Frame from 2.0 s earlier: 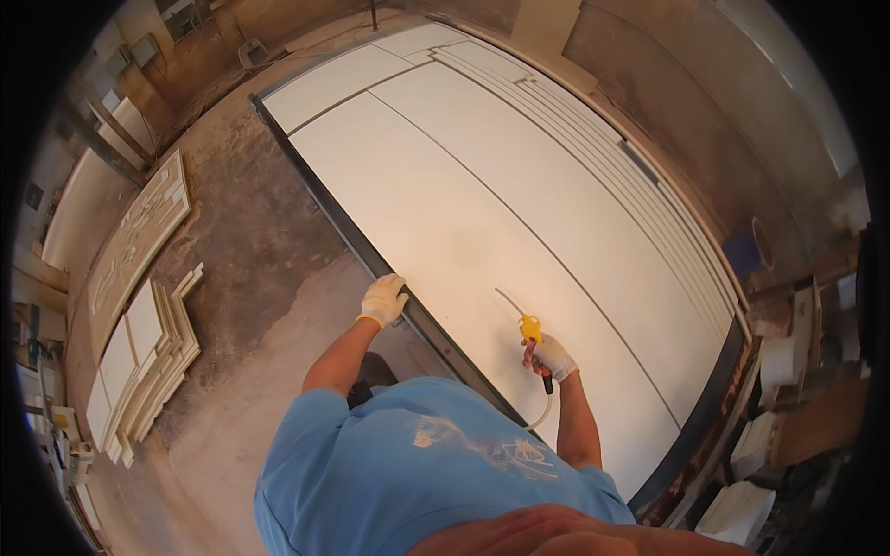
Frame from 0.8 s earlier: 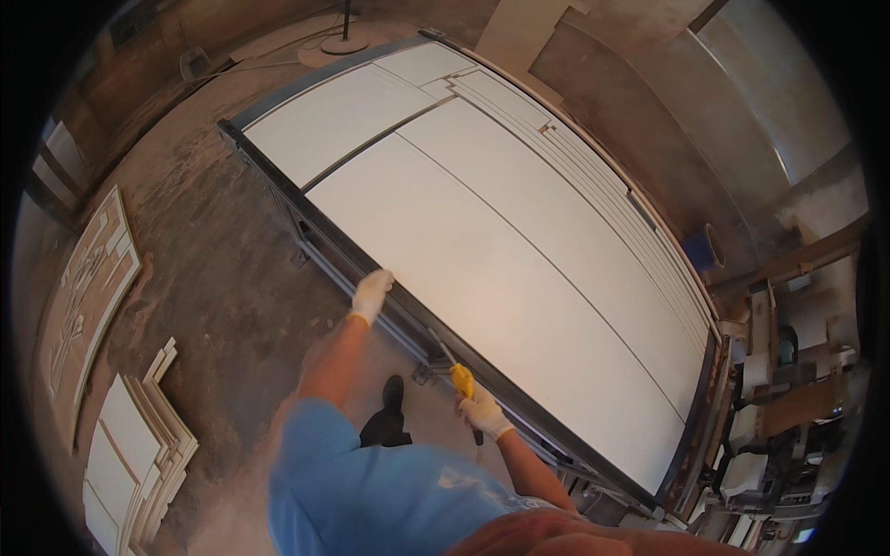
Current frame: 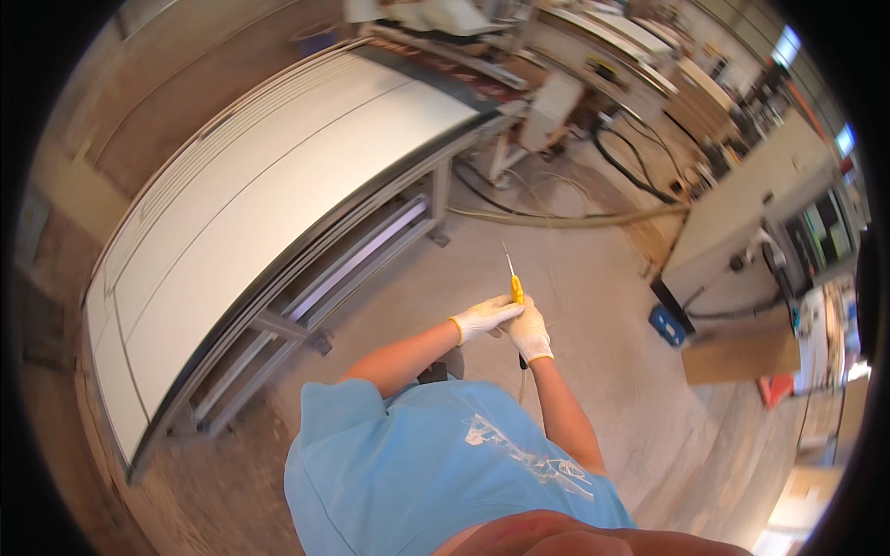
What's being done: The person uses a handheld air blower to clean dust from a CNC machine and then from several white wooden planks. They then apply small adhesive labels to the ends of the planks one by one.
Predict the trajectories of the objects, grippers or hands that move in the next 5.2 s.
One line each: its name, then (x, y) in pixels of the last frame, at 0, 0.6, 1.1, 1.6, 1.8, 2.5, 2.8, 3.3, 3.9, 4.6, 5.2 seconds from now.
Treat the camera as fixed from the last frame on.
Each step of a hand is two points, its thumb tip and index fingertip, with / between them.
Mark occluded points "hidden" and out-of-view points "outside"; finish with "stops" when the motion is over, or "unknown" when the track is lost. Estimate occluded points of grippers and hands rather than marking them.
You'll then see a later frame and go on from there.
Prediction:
yellow air blow gun: (517, 292) (657, 273) (683, 189) (739, 144) (771, 137) (791, 160) (796, 171) stops
left hand: (514, 306)/(515, 303) (663, 278)/(656, 291) (685, 192)/(681, 198) (744, 148)/(738, 138) (776, 143)/(769, 131) (790, 165)/(788, 154) (773, 245)/(778, 244) (761, 262)/(764, 258) stops
right hand: (504, 310)/(513, 304) (657, 292)/(660, 289) (718, 375)/(716, 377) (797, 315)/(800, 316) (789, 309)/(794, 308) stops

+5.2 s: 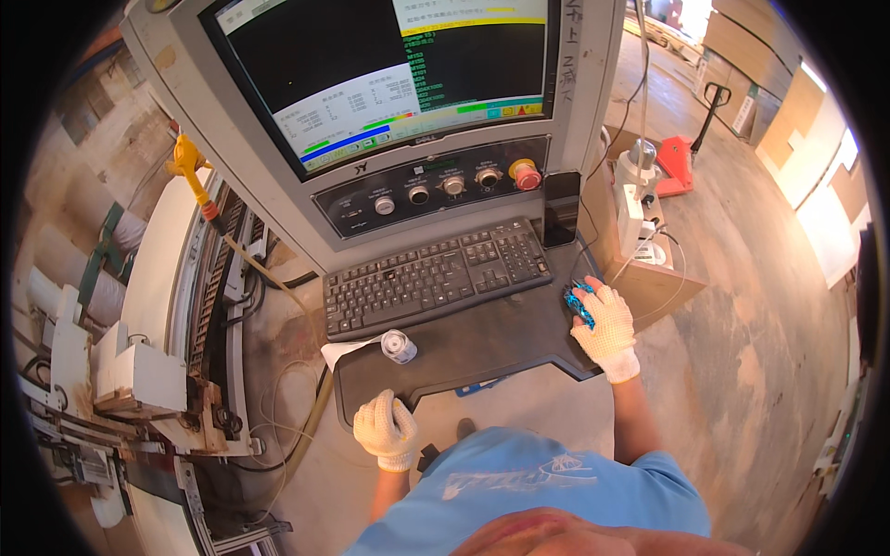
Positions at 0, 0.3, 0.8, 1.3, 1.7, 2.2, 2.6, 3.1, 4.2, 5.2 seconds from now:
blue and black computer mouse: (580, 303) (579, 299) (580, 306) (583, 309) (584, 314) (597, 326) (596, 311) (590, 494) hidden hidden
roll of white labels: (398, 346) (398, 346) (398, 346) (398, 346) (398, 346) (397, 364) (392, 428) outside outside hidden
left hand: (395, 401)/(391, 392) (394, 403)/(390, 393) (394, 405)/(390, 396) (390, 406)/(388, 395) (412, 389)/(376, 371) (424, 353)/(395, 346) (384, 410)/(382, 396) outside outside unknown
right hand: (580, 321)/(579, 290) (579, 320)/(576, 291) (582, 326)/(580, 296) (583, 326)/(579, 295) (583, 321)/(579, 293) (590, 320)/(585, 293) (592, 300)/(588, 274) (426, 535)/(412, 520) outside unknown

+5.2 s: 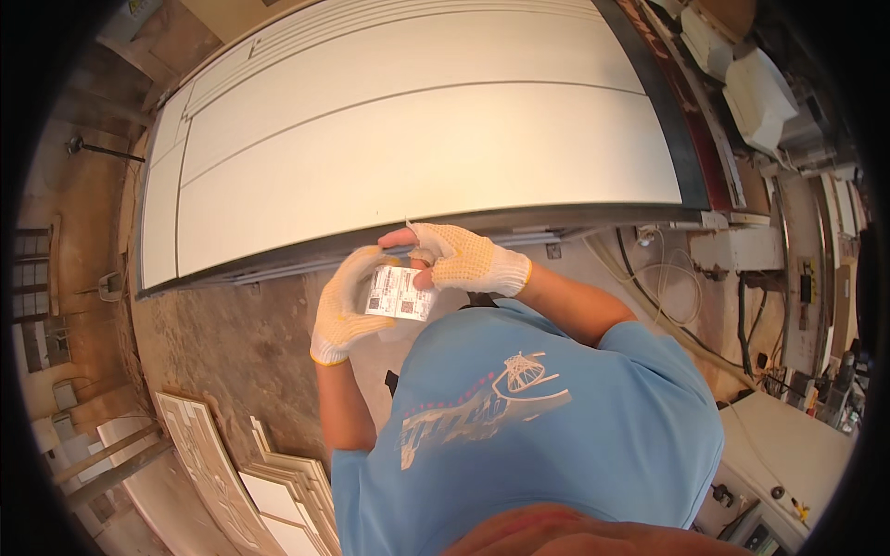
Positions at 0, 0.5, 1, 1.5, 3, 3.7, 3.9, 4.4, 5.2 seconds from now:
roll of white labels: (396, 291) (391, 131) (384, 87) (428, 138) (237, 322) (154, 383) (145, 382) (127, 340) (105, 257)
left hand: (399, 321)/(381, 260) (365, 133)/(388, 125) (360, 89)/(385, 79) (407, 148)/(425, 133) (239, 332)/(233, 320) (160, 379)/(152, 389) (153, 380)/(146, 391) (125, 338)/(128, 331) (108, 258)/(108, 253)
right hand: (410, 290)/(386, 245) (439, 141)/(433, 135) (428, 102)/(424, 97) (467, 146)/(463, 142) (246, 297)/(245, 293) (154, 382)/(158, 381) (145, 380)/(147, 381) (129, 338)/(127, 337) (104, 259)/(103, 252)

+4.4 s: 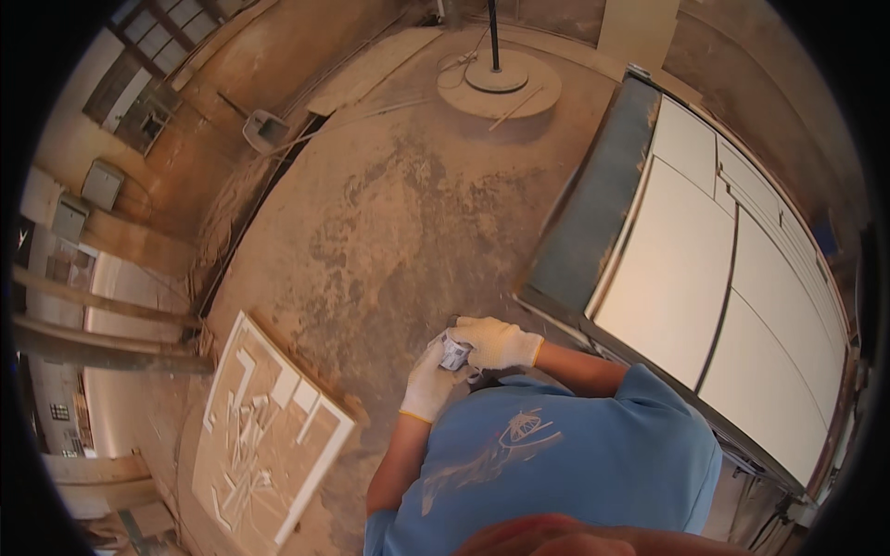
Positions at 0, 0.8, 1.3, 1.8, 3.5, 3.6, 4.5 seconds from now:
roll of white labels: (453, 353) (427, 129) (547, 75) (610, 55) (808, 180) (817, 203) (839, 284)
small printed adhesive label: hidden hidden hidden hidden (813, 204) (823, 252) (814, 308)
left hand: (446, 344)/(455, 331) (430, 135)/(430, 127) (545, 72)/(554, 82) (611, 55)/(618, 63) (812, 183)/(810, 183) (822, 207)/(819, 207) (841, 294)/(837, 291)
right hand: (470, 359)/(454, 345) (428, 129)/(427, 116) (545, 75)/(551, 72) (613, 53)/(618, 53) (813, 201)/(813, 202) (819, 236)/(821, 246) (811, 293)/(813, 302)

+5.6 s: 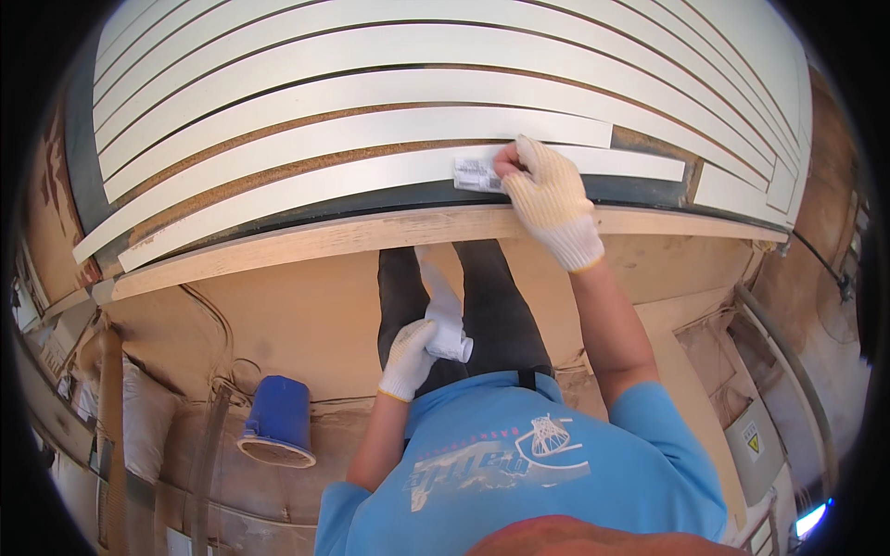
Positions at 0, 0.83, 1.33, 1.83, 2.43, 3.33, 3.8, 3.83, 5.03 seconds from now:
roll of white labels: (448, 342) (423, 292) (405, 261) (401, 283) (410, 297) (413, 257) (514, 247) (505, 248) (525, 273)
small printed adhesive label: (477, 174) (558, 197) (606, 214) stops
small printed adhesive label: hidden hidden hidden hidden (373, 148) (526, 139) stops
narrow white wooden plank: (341, 133) (325, 131) (308, 126) (302, 137) (302, 137) (353, 111) (392, 114) stops
left hand: (430, 324)/(448, 323) (416, 307)/(422, 284) (364, 244)/(399, 231) (380, 251)/(415, 242) (370, 270)/(400, 256) (409, 258)/(422, 258) (495, 205)/(523, 210) (485, 206)/(514, 210) (496, 209)/(523, 204)
right hand: (508, 170)/(510, 169) (449, 101)/(425, 81) (554, 152)/(557, 140) (430, 285)/(422, 277) (425, 112)/(443, 111) (561, 82)/(560, 68) (530, 260)/(541, 231) (517, 258)/(530, 228) (557, 275)/(559, 241)

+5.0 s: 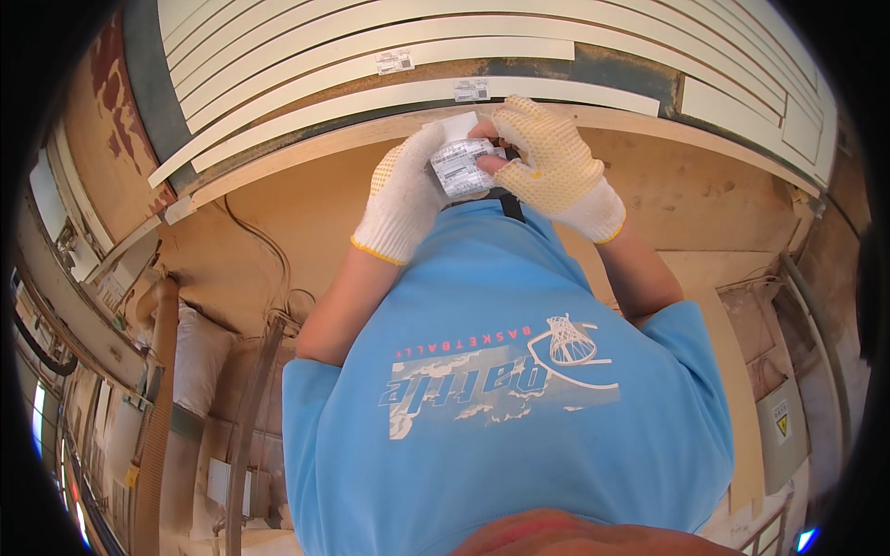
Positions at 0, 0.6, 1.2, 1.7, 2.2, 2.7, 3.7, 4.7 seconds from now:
roll of white labels: (464, 167) (489, 202) (482, 207) (458, 187) (417, 205) (316, 129) (327, 78) (365, 109)
narrow white wooden plank: (341, 72) (341, 72) (341, 72) (341, 72) (323, 86) (333, 79) (359, 68) (344, 69)
left hand: (435, 124)/(471, 123) (463, 154)/(497, 157) (461, 166)/(486, 169) (430, 154)/(459, 151) (386, 178)/(419, 173) (279, 125)/(312, 105) (294, 72)/(325, 57) (321, 95)/(357, 86)
right hand: (484, 163)/(481, 139) (511, 202)/(505, 173) (501, 206)/(499, 185) (504, 139)/(501, 110) (523, 89)/(518, 66) (419, 76)/(423, 83) (425, 64)/(428, 82) (443, 142)/(448, 109)

